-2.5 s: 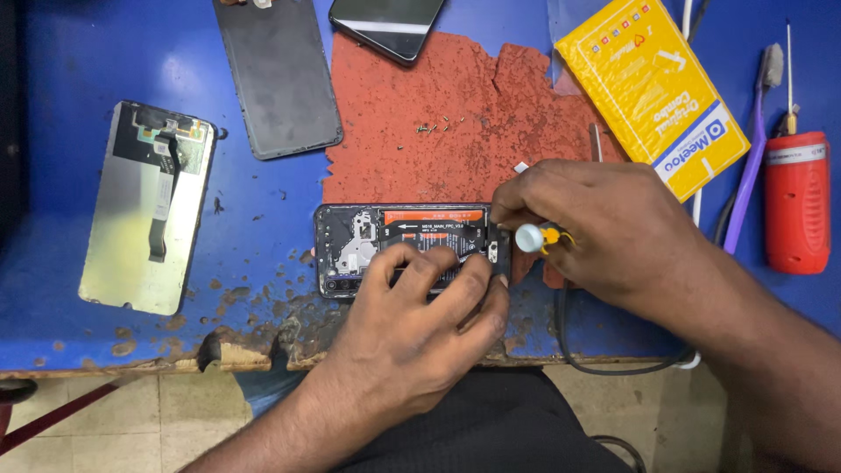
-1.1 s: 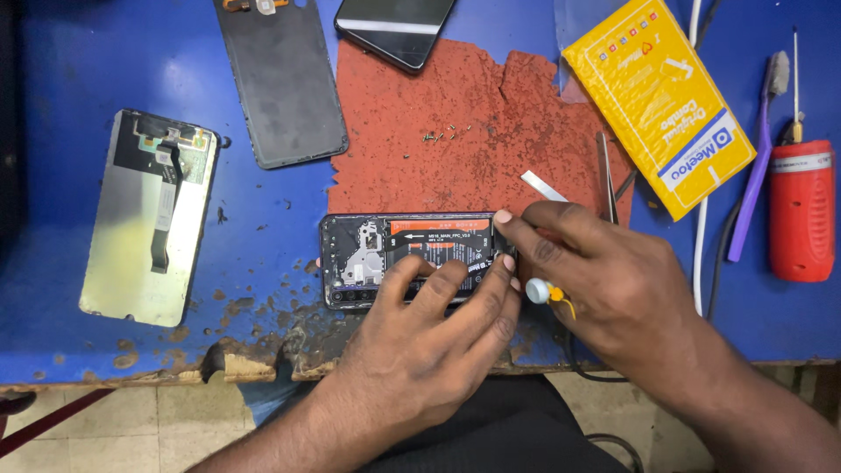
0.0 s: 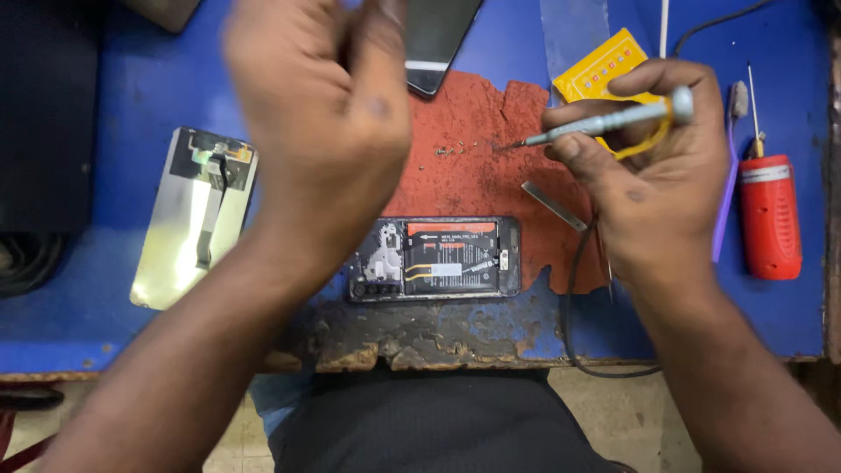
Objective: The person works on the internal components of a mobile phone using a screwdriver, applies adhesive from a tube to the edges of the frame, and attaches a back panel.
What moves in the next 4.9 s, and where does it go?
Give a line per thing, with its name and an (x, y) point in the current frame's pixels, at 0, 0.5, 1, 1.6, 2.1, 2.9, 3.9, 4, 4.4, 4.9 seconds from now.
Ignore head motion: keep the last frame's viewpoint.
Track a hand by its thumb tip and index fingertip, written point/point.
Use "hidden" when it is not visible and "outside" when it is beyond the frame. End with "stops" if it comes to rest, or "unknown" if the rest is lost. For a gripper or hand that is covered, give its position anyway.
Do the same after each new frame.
light blue precision screwdriver with yellow band: (605, 124) (566, 117) (621, 139) (626, 178) (616, 234) (555, 267) (569, 259) (543, 266) (652, 225) (628, 236)
left hand: (381, 27)/(415, 23) (440, 111)/(448, 105) (497, 183)/(486, 159) (498, 184)/(484, 174) (469, 207)/(498, 151) (420, 136)/(423, 127) (475, 181)/(473, 169) (484, 189)/(485, 180) (499, 191)/(505, 194) (497, 186)/(502, 195)
right hand: (568, 131)/(626, 91) (543, 135)/(603, 80) (589, 151)/(684, 103) (582, 175)/(684, 148) (581, 243)/(651, 200) (541, 281)/(578, 272) (536, 266)/(567, 246) (538, 290)/(562, 274) (610, 206)/(646, 195) (585, 226)/(629, 207)

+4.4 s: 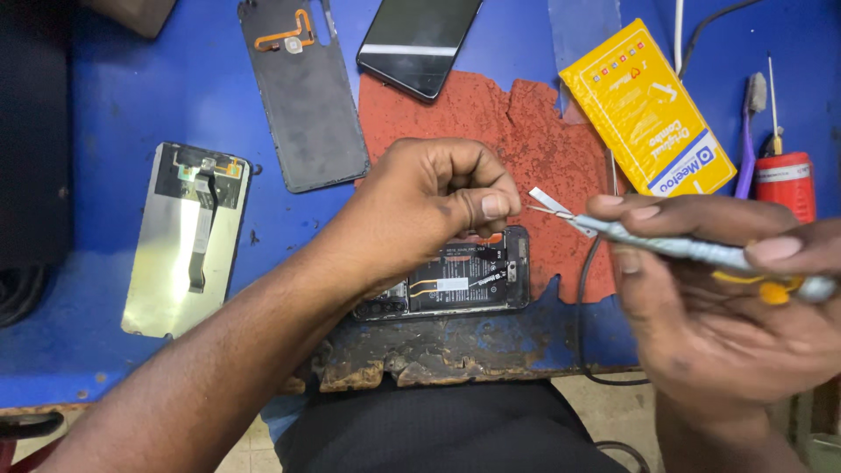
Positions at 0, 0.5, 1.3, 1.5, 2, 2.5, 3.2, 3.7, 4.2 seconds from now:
light blue precision screwdriver with yellow band: (677, 248) (648, 256) (641, 228) (662, 232) (606, 275) (587, 272) (581, 273) (570, 266) (561, 282)
left hand: (508, 202)/(513, 203) (505, 197)/(510, 206) (511, 208)/(510, 206) (505, 155)/(515, 152) (451, 95)/(469, 109) (454, 100)/(468, 105) (464, 124)/(472, 108) (484, 196)/(475, 186) (476, 252)/(481, 226)
right hand: (631, 227)/(670, 216) (601, 243)/(652, 227) (591, 222)/(622, 203) (609, 223)/(640, 213) (580, 281)/(628, 261) (567, 284)/(611, 275) (558, 284)/(602, 262) (555, 286)/(601, 264) (569, 317)/(591, 304)

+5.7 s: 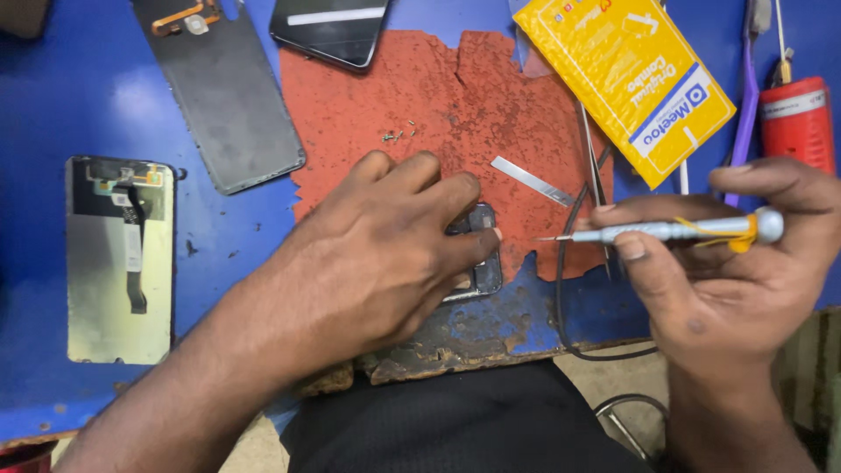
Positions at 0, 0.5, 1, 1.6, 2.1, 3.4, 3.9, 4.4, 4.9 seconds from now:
light blue precision screwdriver with yellow band: (664, 231) (678, 219) (544, 97) (609, 146) (628, 183) (661, 202) (660, 199) (657, 199) (593, 307)
left hand: (450, 278)/(481, 243) (470, 321)/(471, 300) (348, 76)/(357, 61) (465, 192)/(442, 173) (478, 210)/(456, 183) (491, 216)/(466, 192) (493, 211)/(462, 194) (504, 249)/(478, 194) (458, 258)/(454, 201)
right hand: (630, 222)/(719, 189) (647, 212)/(732, 196) (524, 111)/(592, 62) (572, 151)/(659, 126) (583, 181)/(667, 143) (594, 186)/(620, 174) (598, 184)/(626, 166) (597, 188)/(623, 174) (560, 308)/(625, 304)

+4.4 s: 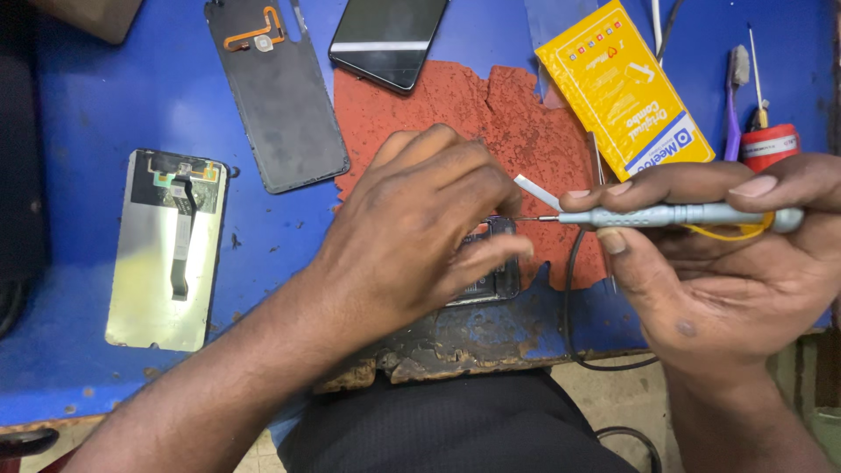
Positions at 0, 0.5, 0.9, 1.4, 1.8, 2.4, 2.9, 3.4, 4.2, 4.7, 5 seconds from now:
light blue precision screwdriver with yellow band: (666, 215) (604, 313) (596, 316) (590, 318) (591, 304) (569, 308) (586, 312) (695, 240) (664, 219) (655, 240) (652, 243)
left hand: (527, 257)/(505, 206) (475, 267)/(474, 214) (476, 264)/(475, 216) (475, 263)/(474, 215) (475, 263)/(476, 220) (476, 262)/(475, 223) (478, 266)/(477, 224) (406, 118)/(413, 104) (467, 180)/(453, 174) (498, 197)/(500, 143) (501, 200)/(503, 139)
right hand: (613, 205)/(636, 193) (571, 315)/(635, 309) (563, 315)/(619, 312) (556, 311)/(617, 313) (550, 313)/(610, 283) (538, 332)/(592, 304) (541, 312)/(605, 287) (634, 246)/(690, 210) (625, 210)/(710, 204) (616, 227)/(723, 211) (605, 230)/(712, 222)

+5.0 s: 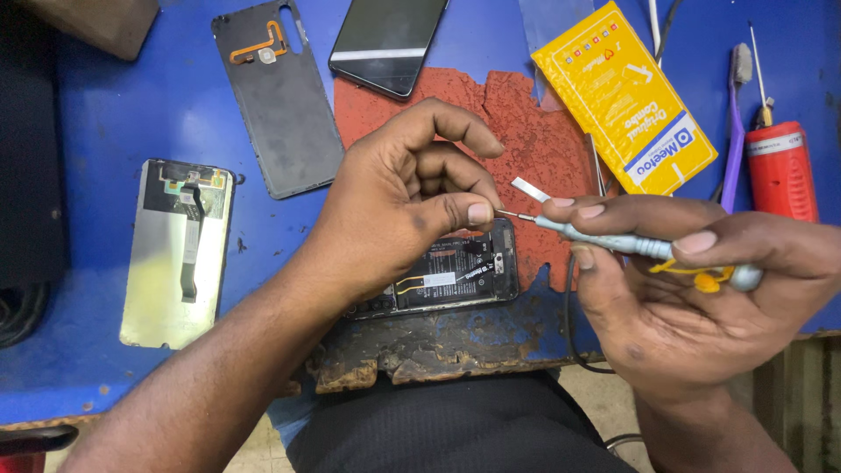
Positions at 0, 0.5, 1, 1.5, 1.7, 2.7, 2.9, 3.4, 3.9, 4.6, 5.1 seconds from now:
light blue precision screwdriver with yellow band: (631, 244) (600, 231) (564, 229) (551, 230) (557, 229) (563, 218) (552, 226) (565, 214) (542, 217) (563, 213) (602, 218)
left hand: (489, 206)/(488, 148) (501, 208)/(490, 106) (417, 117)/(413, 74) (422, 133)/(423, 116) (430, 145)/(431, 130) (442, 142)/(421, 126) (436, 158)/(430, 135) (441, 173)/(453, 135) (442, 174)/(466, 134) (459, 192)/(481, 133) (473, 200)/(480, 136)
right hand: (586, 233)/(686, 222) (562, 234)/(642, 207) (532, 234)/(581, 207) (527, 240)/(566, 215) (527, 236)/(569, 211) (522, 232)/(544, 219) (518, 233)/(542, 217) (528, 228)/(557, 204) (505, 228)/(551, 183) (524, 227)/(565, 178) (569, 210)/(661, 207)

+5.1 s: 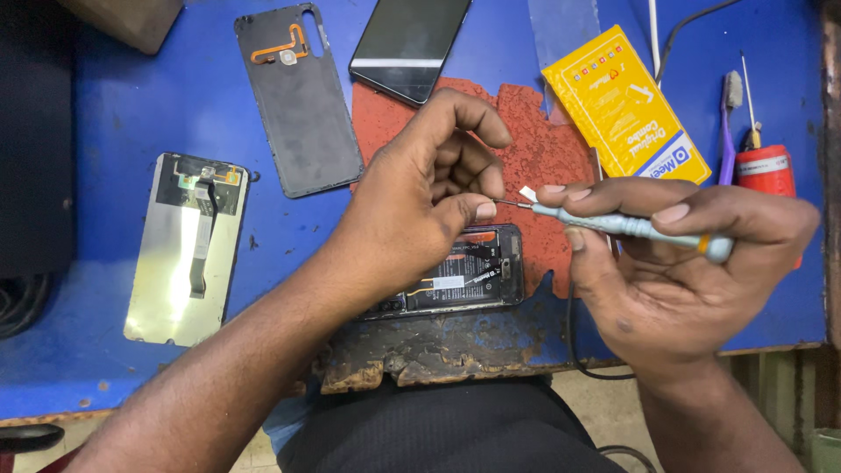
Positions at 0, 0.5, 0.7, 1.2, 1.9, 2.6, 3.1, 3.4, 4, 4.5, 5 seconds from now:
light blue precision screwdriver with yellow band: (618, 225) (619, 251) (597, 275) (586, 291) (560, 289) (556, 289) (564, 288) (625, 253) (667, 245) (634, 241) (591, 239)
left hand: (489, 206)/(501, 145) (514, 250)/(528, 142) (482, 160)/(475, 96) (451, 127)/(446, 74) (436, 141)/(431, 127) (425, 161)/(418, 152) (444, 165)/(442, 135) (479, 171)/(485, 129) (508, 211)/(507, 144) (507, 217)/(516, 158) (471, 129)/(455, 79)
right hand: (585, 217)/(675, 215) (578, 250)/(655, 226) (568, 277)/(624, 263) (560, 295)/(614, 275) (558, 317)/(585, 293) (557, 318)/(584, 296) (555, 310)/(581, 288) (590, 269)/(643, 229) (619, 230)/(649, 216) (591, 235)/(673, 220) (562, 244)/(625, 219)

